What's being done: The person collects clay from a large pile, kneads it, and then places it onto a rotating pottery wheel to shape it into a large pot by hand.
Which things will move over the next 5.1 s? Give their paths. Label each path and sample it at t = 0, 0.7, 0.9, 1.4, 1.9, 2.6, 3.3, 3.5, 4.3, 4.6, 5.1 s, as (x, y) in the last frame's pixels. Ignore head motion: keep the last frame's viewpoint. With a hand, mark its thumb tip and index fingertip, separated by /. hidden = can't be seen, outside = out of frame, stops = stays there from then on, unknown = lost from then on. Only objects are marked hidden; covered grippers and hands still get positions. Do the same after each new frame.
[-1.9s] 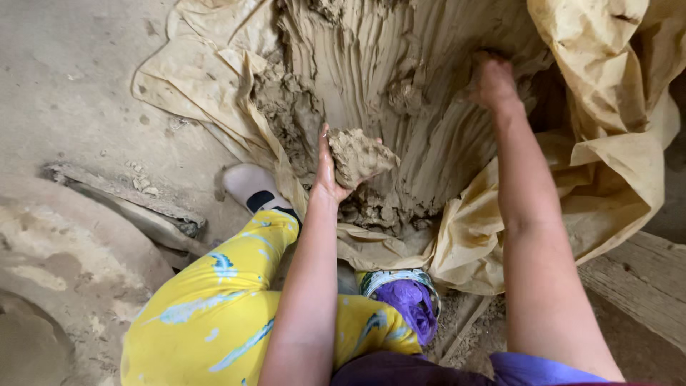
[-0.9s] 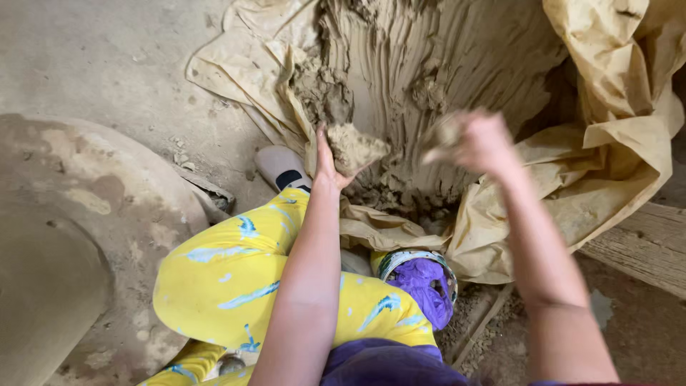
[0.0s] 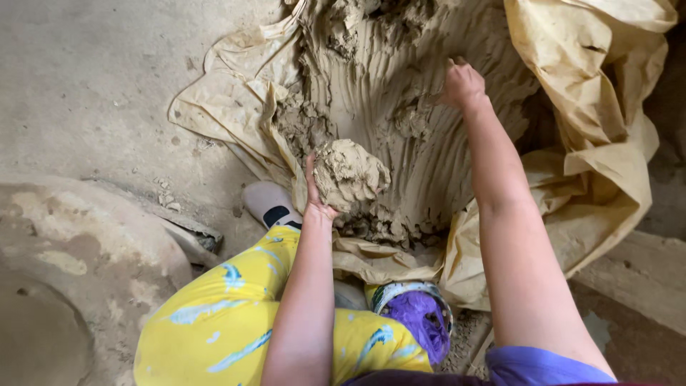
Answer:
lump of wet clay: (349, 175) (342, 156) (341, 156) (343, 164) (344, 181) (341, 163) (339, 160) (340, 155) (346, 164) (345, 156) (335, 152)
left hand: (308, 153)/(344, 147) (301, 137)/(336, 129) (298, 141)/(335, 129) (296, 154)/(336, 140) (306, 166)/(345, 165) (298, 152)/(331, 138) (294, 151)/(325, 139) (291, 150)/(326, 135) (302, 150)/(339, 136) (299, 141)/(330, 127) (292, 139)/(318, 125)
right hand: (430, 102)/(452, 57) (419, 117)/(434, 105) (408, 149)/(420, 111) (410, 207)/(432, 205) (342, 201)/(349, 177) (465, 84)/(480, 71) (415, 174)/(431, 153) (402, 196)/(413, 186) (428, 80)/(410, 98) (415, 109)/(407, 79) (412, 140)/(408, 135)

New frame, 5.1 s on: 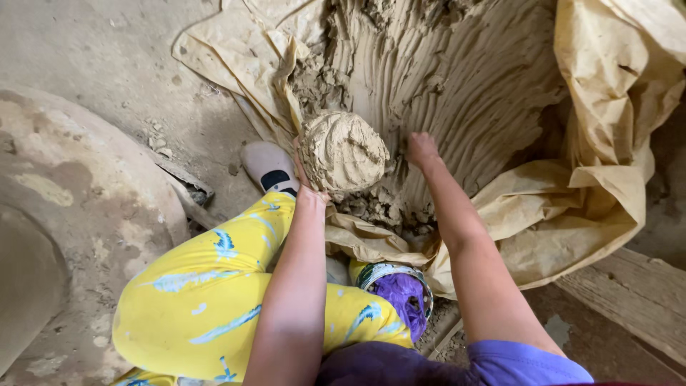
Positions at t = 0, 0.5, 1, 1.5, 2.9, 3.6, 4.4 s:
lump of wet clay: (342, 152) (334, 145) (361, 139) outside outside outside outside
left hand: (300, 131)/(330, 121) (284, 134)/(325, 114) (309, 123)/(342, 106) unknown
right hand: (412, 149)/(409, 143) (578, 86)/(578, 72) (464, 144)/(426, 154) (603, 206)/(479, 144) outside outside outside

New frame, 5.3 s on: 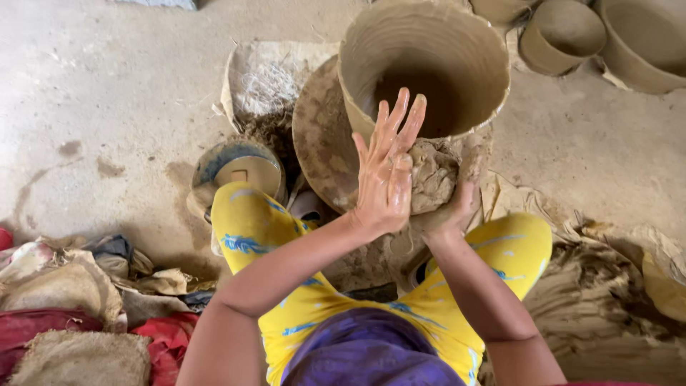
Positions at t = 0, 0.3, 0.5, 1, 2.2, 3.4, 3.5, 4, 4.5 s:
lump of wet clay: (429, 177) (415, 170) (435, 159) (335, 174) (414, 162) (488, 98) (498, 99) (489, 150) (462, 121)
large unfinished clay pot: (423, 70) (423, 70) (423, 70) (423, 70) (423, 70) (423, 70) (423, 70) (388, 82) (354, 87)
round pottery wheel: (386, 134) (386, 134) (386, 134) (386, 134) (386, 134) (386, 134) (386, 134) (376, 139) (348, 143)
left hand: (405, 158)/(407, 102) (368, 120)/(409, 82) (403, 123)/(403, 61) (283, 147)/(321, 129) (363, 135)/(360, 74) (391, 190)/(358, 133) (382, 151)/(371, 106) (337, 153)/(351, 93) (313, 162)/(318, 122)
right hand: (484, 161)/(450, 128) (504, 194)/(456, 139) (438, 146)/(433, 113) (364, 220)/(361, 208) (478, 144)/(426, 100) (643, 119)/(596, 116) (653, 136)/(613, 133) (643, 149)/(624, 153) (586, 87)/(564, 89)

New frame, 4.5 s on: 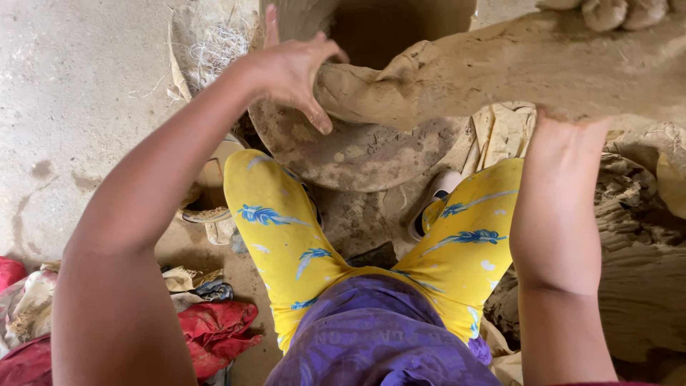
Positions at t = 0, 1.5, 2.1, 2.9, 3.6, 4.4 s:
lump of wet clay: (504, 70) (452, 59) (422, 77) (441, 69) (411, 70) (404, 77)
large unfinished clay pot: (370, 27) (372, 20) (371, 23) (368, 27) (359, 34) (354, 39)
left hand: (326, 121)/(331, 74) (327, 111)/(338, 51) (322, 100)/(324, 57) (343, 93)/(342, 68) (329, 93)/(347, 64) (365, 113)/(356, 69)
right hand: (679, 18)/(647, 21) (551, 18)/(521, 3) (522, 48)/(494, 17) (539, 23)/outside (452, 40)/(474, 5) (415, 75)/(443, 34)

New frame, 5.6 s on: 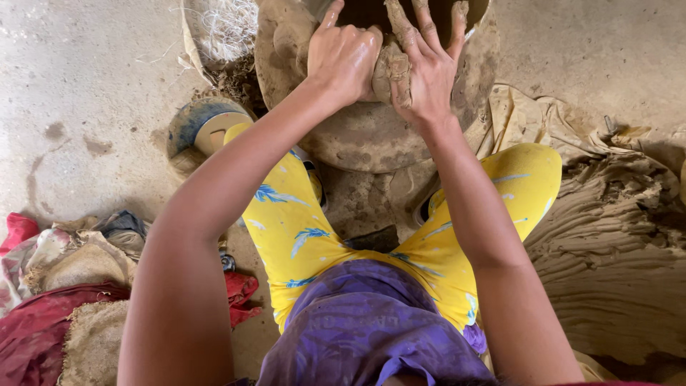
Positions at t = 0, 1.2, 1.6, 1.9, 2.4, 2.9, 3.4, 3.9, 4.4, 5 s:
lump of wet clay: hidden hidden hidden hidden hidden hidden hidden hidden (644, 231) (654, 205)
large unfinished clay pot: (375, 21) (388, 20) (358, 28) (345, 22) stops
round pottery wheel: (375, 80) (383, 75) (366, 86) (416, 45) stops
left hand: (370, 95)/(366, 49) (360, 81)/(368, 40) (357, 110)/(360, 36) (534, 129)/(583, 40) outside outside outside outside (664, 202)/(632, 227) outside/(663, 209)
right hand: (386, 62)/outside (501, 5)/outside (619, 29)/outside outside (578, 282)/(631, 281) (614, 275)/(648, 270) (565, 250)/(574, 250) (513, 277)/(514, 268) (617, 258)/(660, 240) outside

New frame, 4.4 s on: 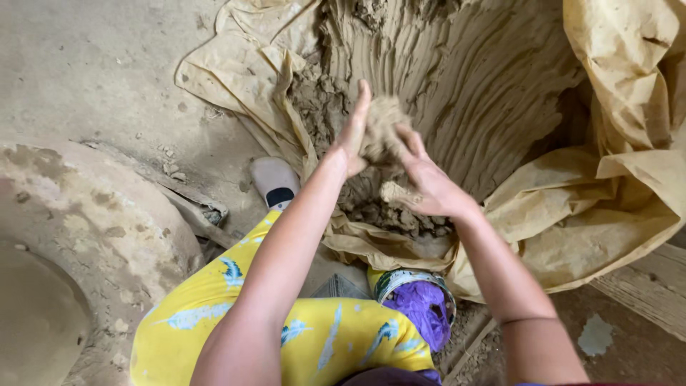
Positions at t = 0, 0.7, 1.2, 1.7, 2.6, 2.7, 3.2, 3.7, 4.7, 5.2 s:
lump of wet clay: (382, 129) (359, 101) (354, 97) (360, 112) (362, 157) (368, 175) (377, 143) (375, 136) (366, 172) (364, 141)
left hand: (360, 91)/(392, 107) (342, 62)/(375, 82) (336, 57)/(369, 75) (335, 69)/(366, 78) (323, 146)/(354, 141) (336, 142)/(368, 138) (338, 121)/(374, 113) (332, 117)/(369, 106) (333, 139)/(368, 135) (323, 123)/(359, 111)
right hand: (387, 196)/(388, 135) (473, 25)/(465, 12) (431, 88)/(440, 69) (418, 173)/(429, 168) (373, 174)/(375, 163) (404, 150)/(397, 154) (512, 134)/(536, 113) (456, 175)/(473, 158) (450, 120)/(439, 118) (471, 147)/(489, 118)

